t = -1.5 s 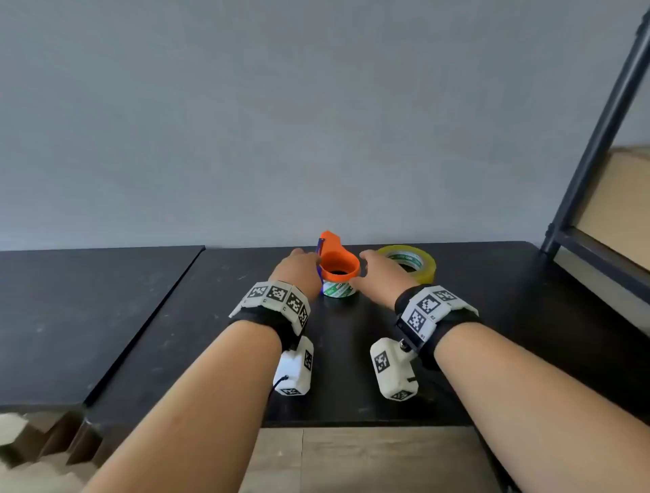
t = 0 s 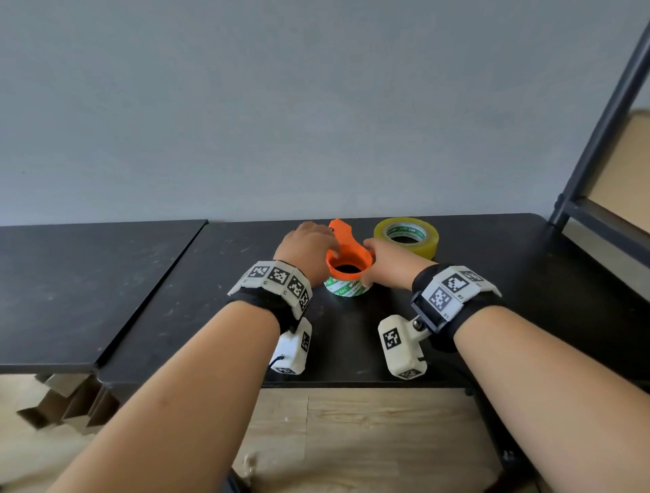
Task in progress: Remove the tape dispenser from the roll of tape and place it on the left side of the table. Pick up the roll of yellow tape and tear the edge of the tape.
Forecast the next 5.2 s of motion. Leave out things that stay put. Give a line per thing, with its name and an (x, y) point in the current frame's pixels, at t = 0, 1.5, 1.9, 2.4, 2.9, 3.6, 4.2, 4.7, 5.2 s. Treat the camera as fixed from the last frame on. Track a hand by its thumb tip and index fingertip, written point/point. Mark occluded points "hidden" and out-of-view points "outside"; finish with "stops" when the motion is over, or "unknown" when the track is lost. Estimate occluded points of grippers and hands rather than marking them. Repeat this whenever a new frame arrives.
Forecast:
orange and blue tape dispenser: (347, 253) (309, 240) (290, 239) stops
green and white tape core: (346, 284) (351, 268) (378, 253) (493, 254) (510, 261) stops
yellow tape roll: (406, 238) (406, 238) (406, 238) (406, 238) (406, 238) (401, 247) (393, 222) (380, 212) (380, 210)
left hand: (327, 259)/(343, 254) (297, 258)/(297, 251) (334, 233)/(343, 223) (407, 245)/(416, 230) (382, 245)/(395, 228) (364, 251)/(364, 236) (383, 208)/(386, 216) (375, 211)/(375, 195) (378, 204)/(374, 192)
right hand: (363, 285)/(362, 267) (341, 284)/(363, 267) (361, 267)/(382, 250) (480, 260)/(521, 244) (467, 236)/(474, 221) (405, 256)/(399, 249) (394, 208)/(388, 215) (389, 207)/(377, 208) (390, 206)/(379, 195)

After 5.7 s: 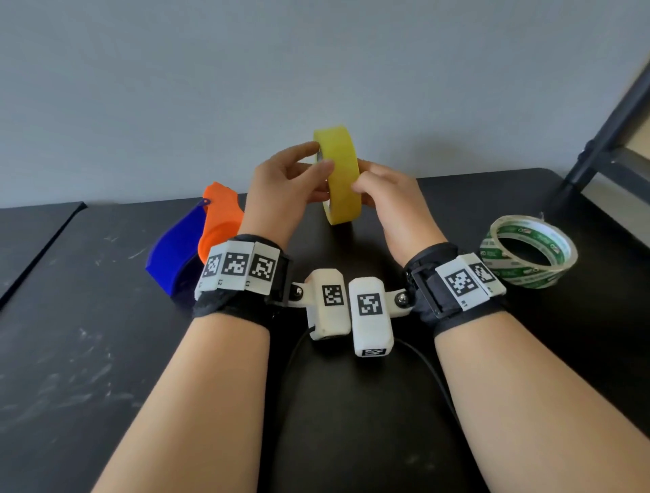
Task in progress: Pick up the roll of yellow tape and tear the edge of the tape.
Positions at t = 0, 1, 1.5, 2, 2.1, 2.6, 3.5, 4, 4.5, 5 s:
yellow tape roll: (338, 175) (341, 178) (349, 180) (344, 181) (349, 181) (345, 181) (354, 180) stops
left hand: (329, 164)/(319, 147) (336, 164)/(316, 144) (347, 186)/(326, 145) (338, 167)/(318, 143) (350, 179)/(326, 141) (345, 177)/(322, 144) (359, 195)/(334, 150) (357, 192)/(332, 149) (359, 190)/(334, 149) (353, 181)/(334, 149)
right hand: (354, 186)/(333, 161) (357, 185)/(336, 178) (363, 181)/(354, 191) (361, 185)/(349, 191) (362, 182)/(349, 194) (357, 194)/(330, 178) (363, 186)/(346, 181) (363, 175)/(346, 177) (373, 192)/(351, 174) (369, 182)/(352, 178)

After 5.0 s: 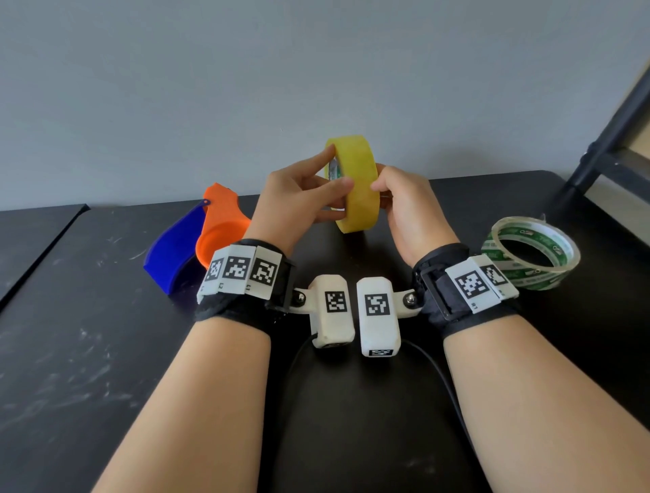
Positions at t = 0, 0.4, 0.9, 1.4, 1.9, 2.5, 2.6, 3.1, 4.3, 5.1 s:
yellow tape roll: (354, 184) (353, 183) (355, 185) (352, 182) (359, 178) (357, 179) (356, 179) (347, 177) (348, 180) (340, 174)
left hand: (352, 183)/(334, 152) (349, 179)/(333, 151) (351, 182)/(333, 153) (345, 173)/(328, 148) (356, 182)/(344, 155) (356, 189)/(343, 159) (354, 186)/(339, 159) (345, 181)/(321, 153) (345, 176)/(326, 157) (324, 161)/(315, 151)
right hand: (368, 184)/(352, 180) (368, 196)/(346, 192) (367, 188)/(357, 191) (365, 188)/(348, 171) (368, 170)/(355, 180) (372, 186)/(351, 172) (368, 194)/(343, 171) (371, 187)/(358, 168) (363, 187)/(347, 173) (362, 198)/(342, 179)

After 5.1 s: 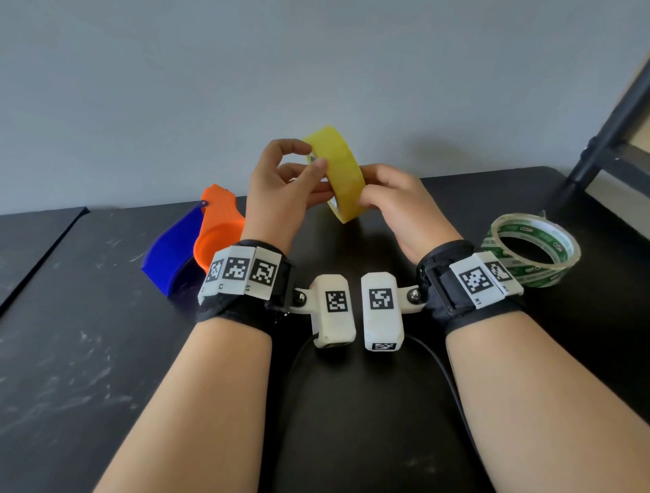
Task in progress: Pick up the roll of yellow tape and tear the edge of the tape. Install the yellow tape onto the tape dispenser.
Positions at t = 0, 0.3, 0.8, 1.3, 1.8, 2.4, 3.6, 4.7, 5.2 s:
orange and blue tape dispenser: (197, 238) (197, 238) (197, 238) (197, 238) (197, 238) (197, 238) (197, 238) (243, 235) (311, 236)
yellow tape roll: (337, 174) (348, 182) (348, 182) (351, 191) (362, 229) (372, 247) (362, 304) (355, 272) (403, 235)
left hand: (321, 161)/(312, 151) (328, 159)/(331, 142) (331, 164)/(336, 160) (324, 163)/(325, 167) (324, 181)/(332, 184) (329, 185)/(336, 182) (286, 209)/(300, 217) (237, 241)/(245, 227) (267, 223)/(263, 212)
right hand: (360, 198)/(340, 178) (357, 182)/(341, 161) (357, 184)/(342, 163) (352, 195)/(337, 177) (359, 221)/(343, 202) (360, 221)/(342, 219) (338, 274)/(346, 224) (338, 245)/(352, 203) (390, 196)/(414, 130)

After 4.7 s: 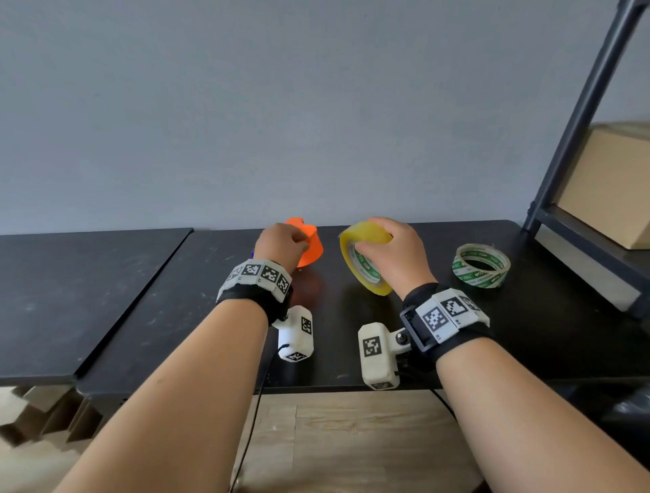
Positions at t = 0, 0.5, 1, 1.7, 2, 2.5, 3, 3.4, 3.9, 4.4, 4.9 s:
orange and blue tape dispenser: (304, 242) (344, 243) (349, 266) (362, 271) (371, 264) (366, 272) (351, 271) (351, 271) (351, 271) (353, 261) (363, 257)
yellow tape roll: (368, 257) (392, 235) (394, 236) (405, 227) (412, 231) (401, 217) (350, 232) (347, 255) (346, 275) (345, 278) (343, 266)
left hand: (303, 242)/(306, 237) (322, 232)/(318, 228) (314, 275)/(319, 274) (363, 267)/(367, 257) (360, 269)/(385, 260) (363, 234)/(360, 230) (328, 223)/(320, 243) (325, 249)/(311, 269) (332, 259)/(311, 280) (331, 259)/(313, 281) (340, 247)/(319, 258)
right hand: (360, 240)/(368, 222) (385, 215)/(397, 188) (388, 217)/(400, 192) (402, 204)/(422, 182) (410, 208)/(430, 186) (413, 188)/(430, 174) (362, 216)/(366, 226) (367, 242)/(372, 256) (375, 256)/(374, 243) (352, 256)/(371, 256) (355, 267)/(376, 260)

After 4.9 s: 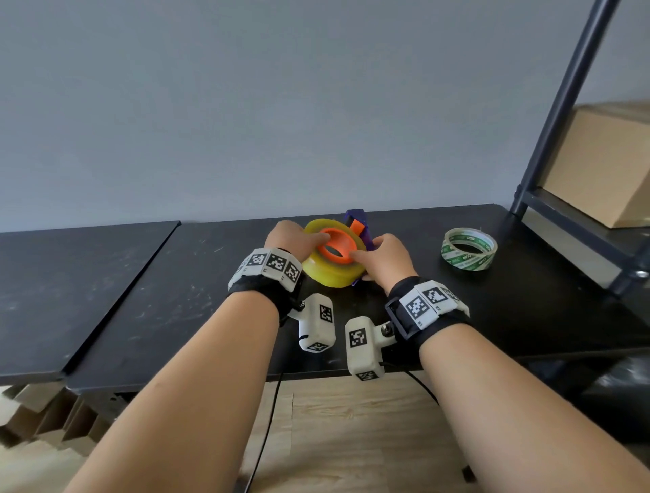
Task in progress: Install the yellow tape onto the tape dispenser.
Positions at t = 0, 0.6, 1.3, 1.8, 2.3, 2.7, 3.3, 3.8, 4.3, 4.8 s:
orange and blue tape dispenser: (346, 240) (349, 247) (358, 251) (358, 242) (366, 241) (366, 241) (363, 245) (363, 243) (359, 244) (358, 234)
yellow tape roll: (332, 253) (335, 243) (340, 239) (340, 240) (345, 242) (344, 240) (345, 242) (344, 240) (341, 241) (339, 236)
left hand: (328, 234)/(307, 246) (324, 229)/(324, 198) (322, 236)/(336, 216) (343, 254)/(342, 226) (345, 255)/(342, 230) (343, 255)/(340, 229) (343, 259)/(341, 233) (347, 255)/(339, 231) (342, 252)/(336, 229) (339, 245)/(338, 222)
right hand: (344, 254)/(365, 247) (364, 246)/(369, 251) (366, 235)/(380, 249) (361, 236)/(356, 242) (377, 233)/(381, 249) (384, 229)/(391, 245) (383, 237)/(391, 251) (380, 220)/(381, 230) (392, 216)/(392, 223) (381, 207)/(379, 211)

